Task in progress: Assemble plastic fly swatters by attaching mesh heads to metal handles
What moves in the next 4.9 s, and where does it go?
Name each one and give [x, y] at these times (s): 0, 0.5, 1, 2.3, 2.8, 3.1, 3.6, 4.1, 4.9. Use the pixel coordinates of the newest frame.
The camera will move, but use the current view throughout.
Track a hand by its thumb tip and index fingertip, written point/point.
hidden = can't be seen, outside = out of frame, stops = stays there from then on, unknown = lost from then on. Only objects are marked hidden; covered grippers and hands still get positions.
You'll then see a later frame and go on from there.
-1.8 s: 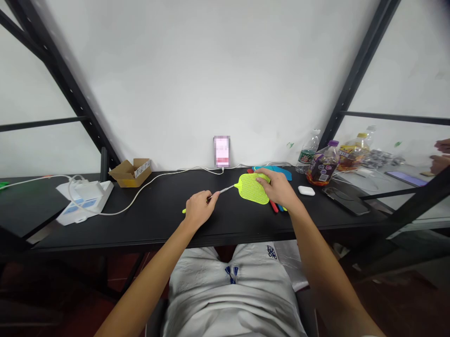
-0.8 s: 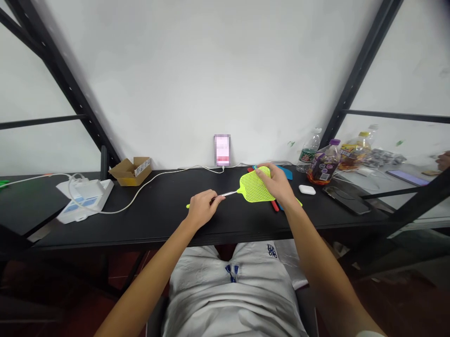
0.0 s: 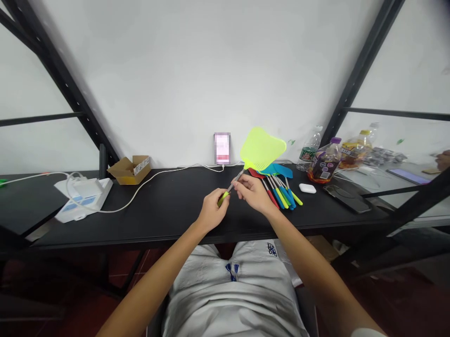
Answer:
lime green mesh swatter head: [261, 149] [263, 146] [269, 146] [278, 156] [273, 167] stops
metal handle with lime green grip: [230, 188] [233, 187] [235, 185] [291, 181] [288, 187] stops
blue mesh swatter head: [284, 171] [284, 171] [284, 171] [284, 171] [284, 171] [284, 171] [287, 172] [289, 161] [223, 153]
thin metal swatter rod: [287, 183] [287, 183] [287, 183] hidden hidden hidden [289, 182] [294, 175] [240, 184]
blue plastic handle grip: [292, 198] [292, 198] [292, 198] hidden hidden hidden hidden hidden [257, 214]
left hand: [229, 196]/[231, 197] [230, 197]/[232, 199] [230, 198]/[231, 200] [228, 197]/[230, 199] [228, 197]/[230, 199] [228, 198]/[230, 199] [228, 198]/[230, 199] [228, 197]/[230, 199] [237, 206]/[236, 202]
right hand: [235, 183]/[234, 185] [234, 182]/[234, 184] [236, 180]/[237, 183] [283, 174]/[283, 179] [282, 182]/[284, 185] [284, 178]/[287, 182] [288, 187]/[291, 185] [293, 181]/[297, 179] [237, 180]/[241, 190]

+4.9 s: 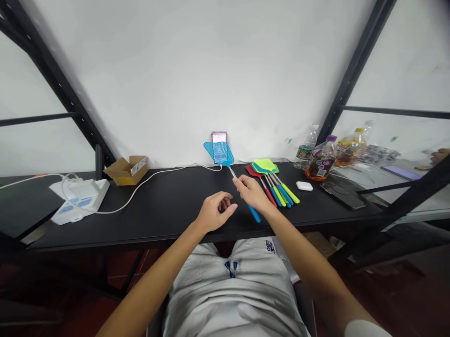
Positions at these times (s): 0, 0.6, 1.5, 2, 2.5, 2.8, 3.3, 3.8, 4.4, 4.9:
blue mesh swatter head: [219, 153] [266, 149] [271, 155] [259, 164] [245, 175] [236, 183] [237, 189] stops
thin metal swatter rod: [238, 183] [241, 178] [236, 186] [227, 189] [214, 195] [203, 207] stops
blue plastic handle grip: [254, 213] [225, 196] [196, 194] hidden hidden hidden hidden [194, 198] stops
left hand: [235, 205]/[234, 201] [228, 198]/[229, 198] [198, 195]/[193, 198] [224, 196]/[222, 194] [217, 197]/[214, 199] [223, 199]/[221, 205] stops
right hand: [234, 179]/[239, 189] [239, 173]/[238, 179] [248, 167]/[242, 176] [234, 175]/[229, 183] [254, 167]/[252, 171] [242, 177]/[239, 178] [245, 188]/[247, 191] [243, 179]/[247, 188] [253, 165]/[251, 181] [252, 190]/[248, 186]

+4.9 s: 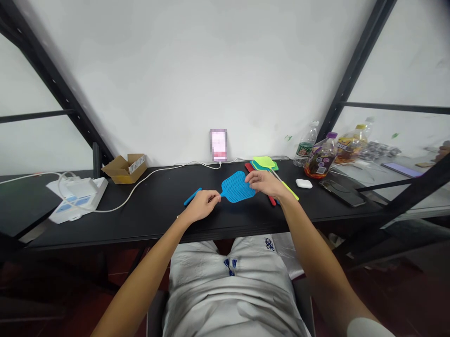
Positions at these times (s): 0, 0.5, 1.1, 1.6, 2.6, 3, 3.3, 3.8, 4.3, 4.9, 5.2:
thin metal swatter rod: [199, 206] [198, 206] [203, 203] [209, 200] [239, 185] [243, 181] [248, 176] [245, 180] [241, 183] [238, 182] [238, 181]
blue plastic handle grip: [192, 197] [192, 197] [192, 197] [192, 197] [192, 197] [192, 197] [199, 196] [212, 194] [216, 200] [214, 198] [213, 196]
left hand: [220, 197]/[219, 205] [222, 196]/[215, 205] [220, 197]/[220, 200] [224, 198]/[226, 197] [224, 197]/[226, 197] [219, 194]/[220, 196] [207, 195]/[204, 188] [211, 195]/[217, 190] [222, 197]/[225, 196] [221, 195]/[225, 195] [223, 193]/[225, 195]
right hand: [251, 188]/[247, 183] [251, 188]/[248, 185] [247, 183]/[248, 182] [229, 192]/[233, 199] [257, 169]/[260, 183] [260, 166]/[261, 177] [265, 163]/[264, 173] [261, 165]/[261, 175] [254, 167]/[254, 177] [256, 165]/[254, 176] [256, 163]/[255, 175]

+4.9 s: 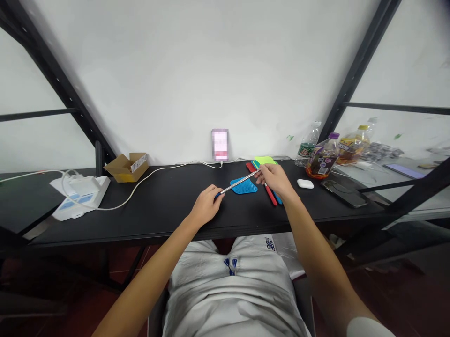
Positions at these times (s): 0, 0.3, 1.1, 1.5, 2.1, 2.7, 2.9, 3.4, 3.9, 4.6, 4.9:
blue mesh swatter head: [244, 186] [244, 186] [244, 186] [244, 186] [241, 185] [241, 176] [249, 167] stops
thin metal swatter rod: [240, 182] [240, 180] [232, 186] [230, 186] [225, 183] [223, 183] [220, 182] [222, 182] [228, 186] stops
blue plastic handle grip: [216, 197] [215, 195] [216, 195] [215, 195] [213, 194] hidden hidden hidden hidden [197, 202] [197, 203]
left hand: [223, 194]/[226, 195] [224, 193]/[226, 194] [223, 194]/[226, 194] [222, 193]/[224, 193] [219, 191]/[221, 190] [217, 191]/[218, 193] [215, 190]/[216, 193] [215, 191]/[217, 193] [219, 193]/[221, 195] stops
right hand: [258, 164]/[256, 176] [258, 163]/[257, 174] [247, 171]/[248, 181] [244, 172]/[243, 183] [241, 192]/[251, 185] [246, 180]/[248, 181] [257, 168]/[255, 169] [259, 166]/[257, 169] [260, 165]/[260, 163] [259, 166]/[258, 164] [258, 166]/[257, 166]

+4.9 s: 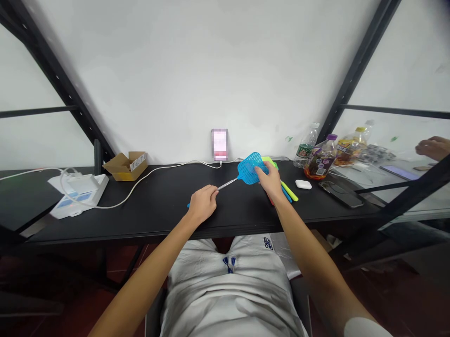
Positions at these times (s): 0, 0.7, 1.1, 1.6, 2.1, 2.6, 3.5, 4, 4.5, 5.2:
blue mesh swatter head: [251, 168] [250, 168] [250, 168] [250, 169] [249, 160] [256, 155] [259, 158] [260, 160] [261, 157] [260, 138]
thin metal swatter rod: [224, 185] [223, 185] [223, 185] [223, 185] [223, 181] [228, 180] [257, 176] [269, 175] [269, 173] [257, 166]
blue plastic handle grip: [195, 202] [194, 202] [194, 202] [195, 202] [205, 197] [216, 192] hidden hidden hidden [253, 193]
left hand: [216, 192]/[219, 195] [215, 191]/[217, 194] [216, 191]/[218, 193] [216, 191]/[218, 194] [217, 189]/[218, 191] [221, 192]/[223, 187] [222, 196]/[224, 196] [222, 196]/[225, 197] [222, 197]/[224, 197] [227, 197]/[226, 197]
right hand: [257, 166]/[256, 166] [254, 168]/[254, 163] [255, 168]/[254, 161] [254, 169]/[253, 161] [252, 166]/[257, 159] [224, 184]/[223, 184] unknown

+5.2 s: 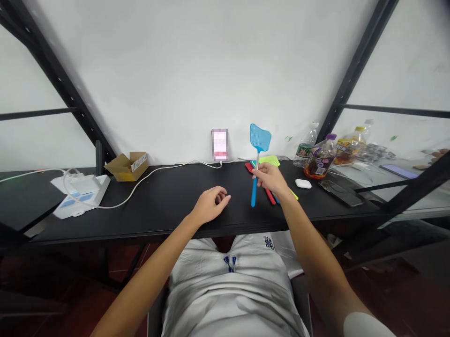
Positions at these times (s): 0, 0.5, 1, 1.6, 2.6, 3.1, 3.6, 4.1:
blue mesh swatter head: [260, 138] [217, 144] [175, 168] [173, 175] [166, 174] stops
thin metal swatter rod: [257, 166] [215, 178] [166, 187] [167, 189] [160, 190] stops
blue plastic handle grip: [254, 192] [213, 209] [155, 214] [156, 213] [153, 208] stops
blue mesh swatter with metal rod: [258, 166] [258, 166] [258, 166] [263, 162] [263, 138] [275, 141] [264, 138] [242, 148]
blue plastic handle grip: hidden [284, 195] [284, 195] [285, 197] [223, 198] [218, 200] [203, 194] hidden
left hand: [228, 197]/[227, 196] [221, 190]/[221, 189] [169, 198]/[163, 201] [166, 198]/[162, 199] [229, 211]/[223, 203] [222, 206]/[217, 211] [207, 196]/[201, 199] [228, 199]/[226, 198]
right hand: [251, 170]/[256, 171] [231, 183]/[229, 184] [270, 180]/[276, 180] [275, 180]/[277, 180] [240, 176]/[239, 176] [245, 167]/[239, 175] [244, 168]/[244, 177] [227, 179]/[227, 187]

